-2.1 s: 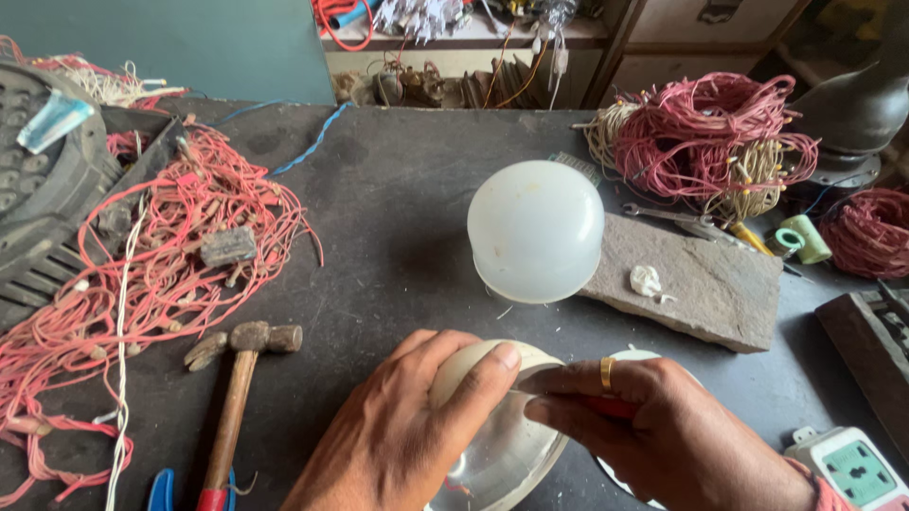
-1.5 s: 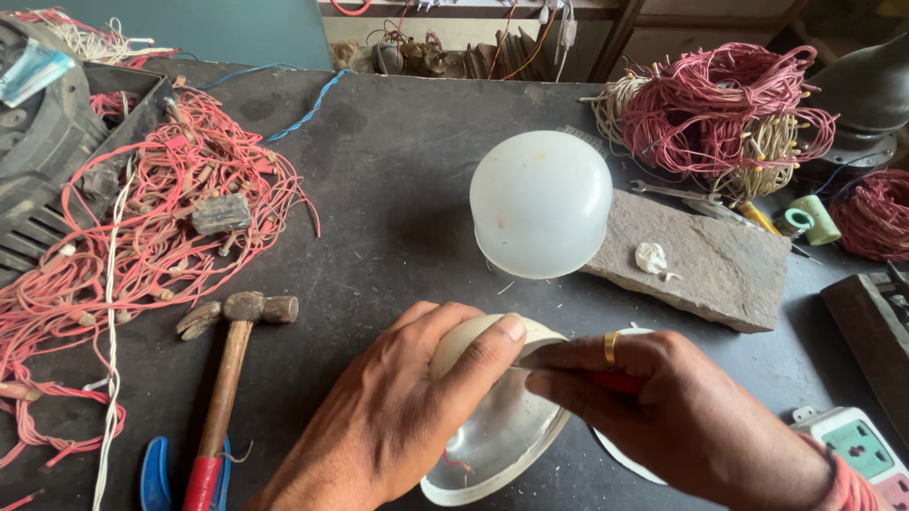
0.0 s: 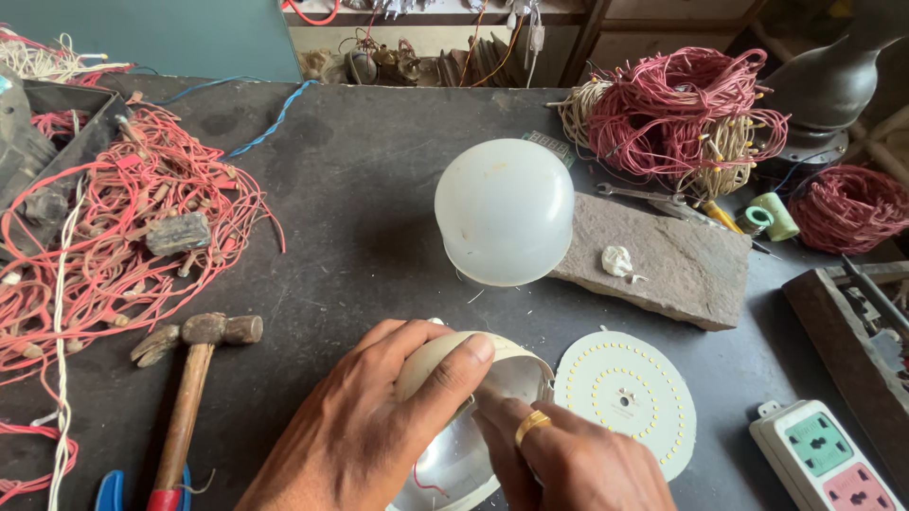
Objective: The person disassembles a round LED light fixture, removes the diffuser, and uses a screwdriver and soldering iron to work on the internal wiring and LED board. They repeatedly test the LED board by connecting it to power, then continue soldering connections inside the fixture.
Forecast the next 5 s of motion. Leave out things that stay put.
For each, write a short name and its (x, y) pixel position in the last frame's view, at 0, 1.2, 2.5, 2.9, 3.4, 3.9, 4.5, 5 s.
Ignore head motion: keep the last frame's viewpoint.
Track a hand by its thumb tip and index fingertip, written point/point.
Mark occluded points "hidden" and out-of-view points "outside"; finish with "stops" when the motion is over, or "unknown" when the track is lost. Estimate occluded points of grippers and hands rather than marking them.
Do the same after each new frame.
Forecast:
white bulb housing with reflective interior and wires: (462, 423) (462, 399) (459, 413) (465, 413) (437, 402) (429, 384) (428, 387) (437, 384)
red-handled screwdriver: hidden (553, 433) (518, 438) (548, 459) (535, 451) (497, 454) (519, 482) (519, 482)
left hand: (428, 423)/(477, 344) (438, 414)/(481, 352) (433, 395)/(472, 337) (427, 411)/(466, 344) (398, 380)/(426, 309) (392, 340)/(404, 314) (405, 333)/(411, 305) (415, 338)/(424, 293)
right hand: (505, 445)/(491, 406) (522, 431)/(519, 403) (493, 427)/(493, 398) (510, 424)/(513, 397) (539, 485)/(518, 438) (491, 459)/(489, 426) (468, 460)/(472, 448) (470, 449)/(485, 448)

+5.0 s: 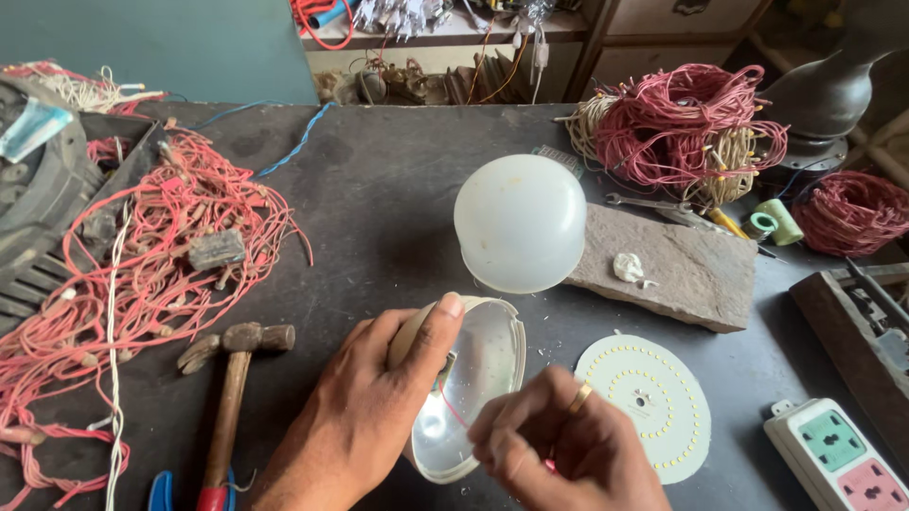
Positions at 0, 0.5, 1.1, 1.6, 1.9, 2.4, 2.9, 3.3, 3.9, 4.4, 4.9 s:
left hand: (439, 343)/(443, 302) (432, 323)/(431, 321) (445, 368)/(463, 297) (457, 355)/(463, 297) (446, 312)/(424, 324) (435, 331)/(431, 333) (436, 321)/(418, 347) (442, 319)/(428, 331) (441, 364)/(447, 305) (436, 376)/(460, 309) (419, 390)/(452, 312)
right hand: (493, 444)/(506, 443) (545, 411)/(532, 396) (431, 440)/(424, 376) (480, 422)/(460, 370) (435, 416)/(427, 382) (541, 406)/(537, 380) (548, 442)/(528, 402) (555, 457)/(539, 422) (555, 473)/(543, 462) (569, 485)/(560, 474) (585, 407)/(569, 386)

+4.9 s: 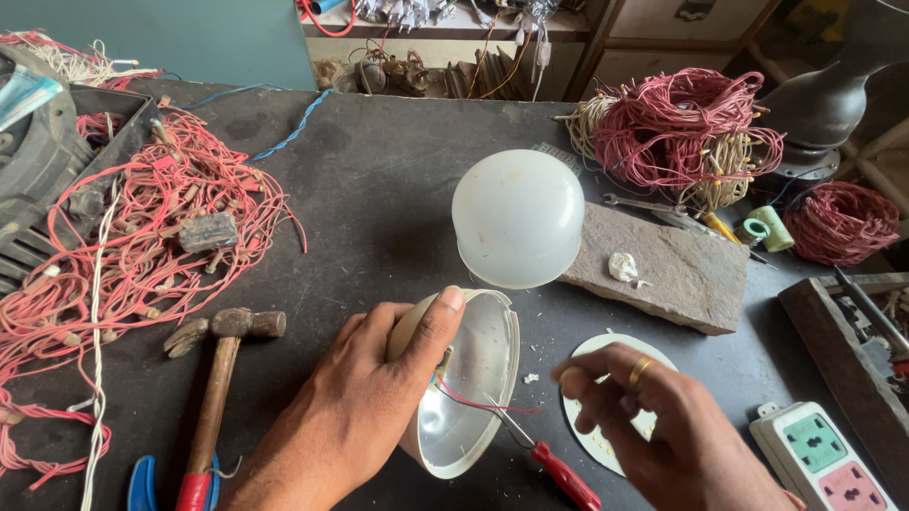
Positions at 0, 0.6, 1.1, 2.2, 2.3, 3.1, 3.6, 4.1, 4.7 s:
white bulb housing with reflective interior and wires: (454, 380) (458, 377) (452, 375) (414, 407) (407, 414) (368, 410) stops
round white LED board: (631, 400) (631, 400) (631, 400) (532, 342) (522, 350) (514, 365) (514, 371) (514, 377) (518, 379)
left hand: (414, 376)/(450, 300) (424, 367)/(462, 298) (391, 371)/(450, 296) (431, 323)/(439, 301) (432, 301)/(433, 302) (441, 298)/(445, 333) (437, 299)/(446, 330) (441, 303)/(445, 345) (444, 303)/(447, 349)
right hand: (579, 399)/(564, 378) (572, 411)/(588, 403) (610, 453)/(665, 304) (612, 320)/(581, 302) (607, 327)/(576, 309) (594, 334)/(563, 321) (633, 316)/(606, 321) (638, 332)/(576, 328) (635, 331)/(569, 333)

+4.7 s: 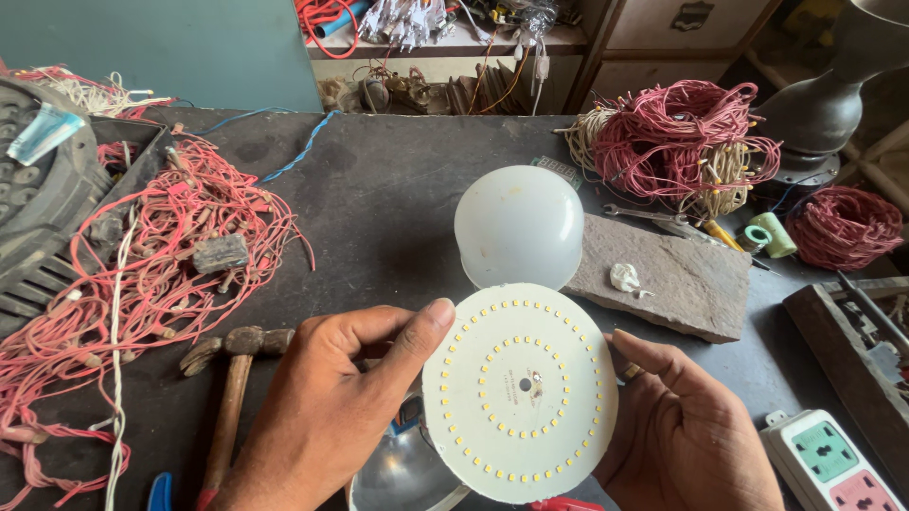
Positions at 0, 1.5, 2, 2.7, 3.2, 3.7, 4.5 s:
left hand: (445, 318)/(451, 363) (417, 362)/(416, 335) (425, 367)/(424, 352) (418, 363)/(418, 350) stops
right hand: (635, 339)/(571, 344) (628, 337)/(571, 325) (626, 344)/(580, 331) (634, 350)/(569, 345) stops

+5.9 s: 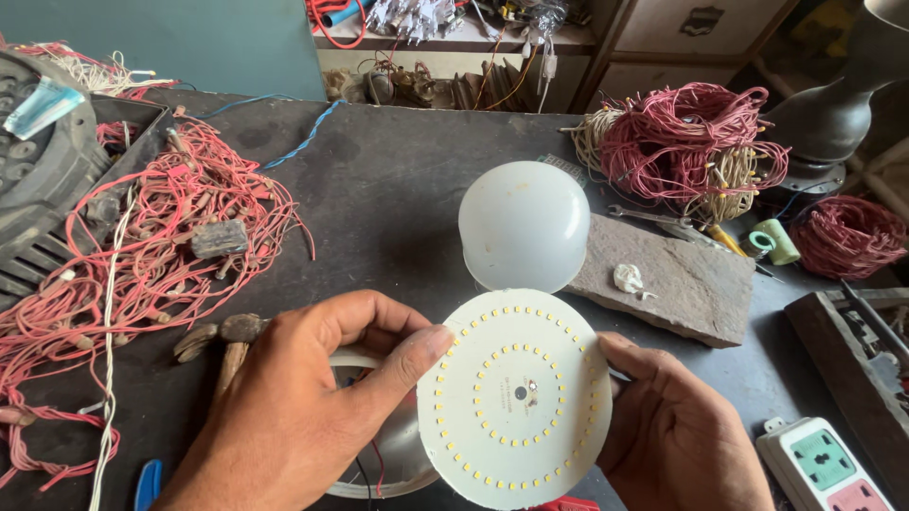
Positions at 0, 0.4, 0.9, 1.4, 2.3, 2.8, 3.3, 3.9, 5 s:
right hand: (636, 346)/(580, 341) (636, 351)/(572, 336) (651, 355)/(588, 335) (634, 354)/(560, 337) (630, 353)/(567, 341) (628, 353)/(561, 338) stops

